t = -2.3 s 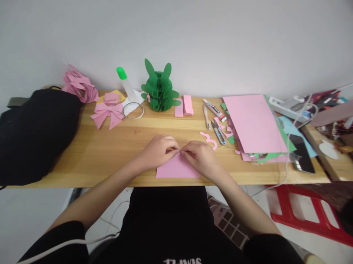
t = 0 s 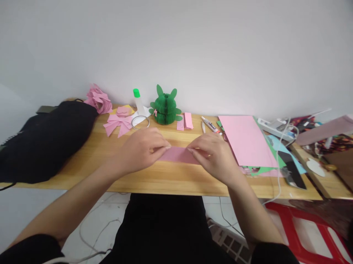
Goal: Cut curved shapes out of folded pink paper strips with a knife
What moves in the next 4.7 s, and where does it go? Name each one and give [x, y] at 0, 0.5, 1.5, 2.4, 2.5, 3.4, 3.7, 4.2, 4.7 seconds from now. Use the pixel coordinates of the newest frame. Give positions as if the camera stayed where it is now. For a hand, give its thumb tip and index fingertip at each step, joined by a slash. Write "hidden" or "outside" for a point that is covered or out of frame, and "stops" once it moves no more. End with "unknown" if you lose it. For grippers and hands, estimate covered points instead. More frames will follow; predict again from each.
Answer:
pink paper sheet: [179, 155] [182, 151] [180, 153] [178, 157] [174, 157] [171, 159] [171, 159] [170, 159] [160, 161]
left hand: [168, 145]/[166, 154] [160, 148]/[165, 146] [167, 138]/[165, 135] [178, 142]/[177, 144] [163, 138]/[165, 141] [163, 146]/[168, 142] stops
right hand: [190, 147]/[187, 153] [198, 143]/[196, 147] [192, 145]/[192, 150] [186, 149]/[177, 149] [184, 148]/[183, 148] [189, 143]/[193, 150] [191, 144]/[192, 151] [191, 147]/[191, 152] [195, 148]/[195, 154]

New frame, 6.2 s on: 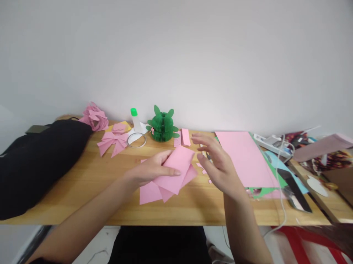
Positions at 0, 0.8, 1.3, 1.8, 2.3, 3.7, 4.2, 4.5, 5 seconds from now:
small pink paper piece: [177, 172] [176, 155] [177, 148] [179, 148] [179, 149] [181, 159] [180, 154] [173, 166] [177, 211]
left hand: [183, 171]/[185, 155] [178, 136]/[178, 133] [179, 137]/[179, 139] [180, 138]/[177, 138] [181, 139]/[178, 139] [169, 130]/[167, 137] [184, 139]/[178, 143] [181, 152]/[173, 156] [184, 195]/[184, 192]
right hand: [198, 153]/[190, 140] [197, 136]/[197, 141] [198, 132]/[197, 135] [199, 132]/[197, 134] [199, 131]/[197, 134] [199, 134]/[197, 144] [198, 133]/[196, 142] [195, 150]/[198, 161] [191, 218]/[189, 230]

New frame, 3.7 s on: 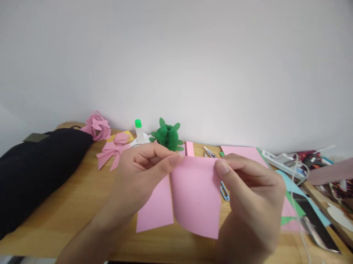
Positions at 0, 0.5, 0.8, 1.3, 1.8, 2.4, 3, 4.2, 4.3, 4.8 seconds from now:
small pink paper piece: [196, 196] [194, 187] [183, 199] [180, 245] [187, 241] [187, 240] [187, 236] [186, 241] [186, 241] [187, 249]
left hand: [180, 156]/[178, 165] [199, 169]/[191, 172] [193, 182]/[182, 184] [189, 224]/[188, 219] outside/[201, 257] outside/[190, 235] [193, 262]/[194, 237] [180, 254]/[193, 235] [182, 262]/[192, 236] [183, 227]/[182, 231]
right hand: [215, 163]/[215, 177] [214, 162]/[214, 175] [211, 182]/[215, 197] [198, 257]/outside outside outside [198, 251]/[192, 231] [204, 247]/[203, 229] [203, 244]/[202, 228] [195, 238]/[196, 236]

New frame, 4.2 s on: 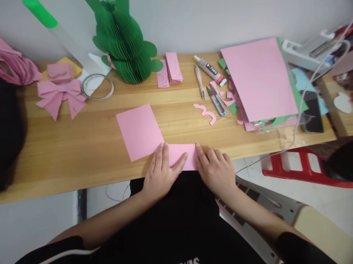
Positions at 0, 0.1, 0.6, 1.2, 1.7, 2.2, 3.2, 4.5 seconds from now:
small pink paper piece: [181, 157] [182, 157] [182, 162] [177, 137] [164, 131] [169, 137] [166, 120] [178, 118]
left hand: [178, 165]/[186, 152] [181, 169]/[186, 153] [176, 149]/[176, 151] [172, 125]/[175, 131] [135, 118]/[140, 126] [167, 129]/[165, 141] [157, 133]/[155, 107] [153, 117]/[175, 104]
right hand: [197, 157]/[197, 145] [197, 155]/[196, 145] [190, 153]/[190, 152] [181, 127]/[178, 135] [180, 120]/[179, 130] [173, 128]/[170, 134] [169, 123]/[177, 139] [175, 108]/[176, 110]

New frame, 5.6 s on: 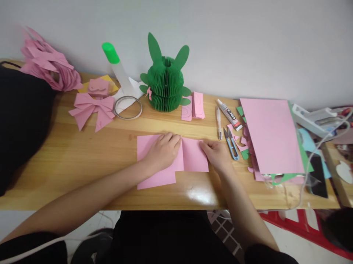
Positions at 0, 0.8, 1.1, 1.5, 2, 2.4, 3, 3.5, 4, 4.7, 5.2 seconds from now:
pink paper sheet: [154, 162] [154, 162] [154, 162] [154, 162] [154, 162] [154, 162] [156, 162] [129, 188] [226, 182] hidden hidden
small pink paper piece: [190, 155] [190, 155] [192, 155] [196, 157] [207, 164] [180, 157] [176, 155] [166, 162] stops
left hand: [176, 143]/[180, 140] [176, 143]/[180, 143] [177, 143]/[180, 143] [175, 144]/[180, 142] [174, 144]/[181, 141] [150, 138]/[152, 129] [146, 136]/[142, 129] [102, 137]/[109, 127] unknown
right hand: [199, 141]/[205, 153] [196, 152]/[198, 150] [194, 153]/[199, 152] [197, 155]/[202, 154] [210, 162]/[213, 161] [183, 154]/[185, 152] [179, 152]/[178, 145] [185, 153]/[190, 127] [235, 173]/[218, 165] unknown

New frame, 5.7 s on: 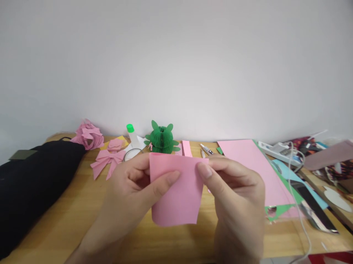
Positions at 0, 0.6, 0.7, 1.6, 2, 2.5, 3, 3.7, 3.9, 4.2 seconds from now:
pink paper sheet: [177, 189] [176, 187] [177, 186] [182, 197] [183, 202] [183, 184] [187, 198] [187, 195] [185, 189] [184, 194]
left hand: [179, 172]/[178, 168] [178, 170]/[178, 169] [178, 170]/[178, 170] [166, 154]/[168, 162] [160, 153]/[163, 162] [181, 166]/[178, 173] [170, 158]/[151, 189] [167, 153]/[166, 175] [166, 151]/[168, 168] [163, 151]/[167, 154]
right hand: [198, 165]/[198, 168] [198, 165]/[199, 164] [198, 164]/[198, 164] [197, 160]/[197, 169] [196, 160]/[197, 171] [203, 158]/[203, 169] [206, 156]/[205, 167] [204, 156]/[204, 169] [204, 156]/[203, 169] [201, 157]/[200, 167]

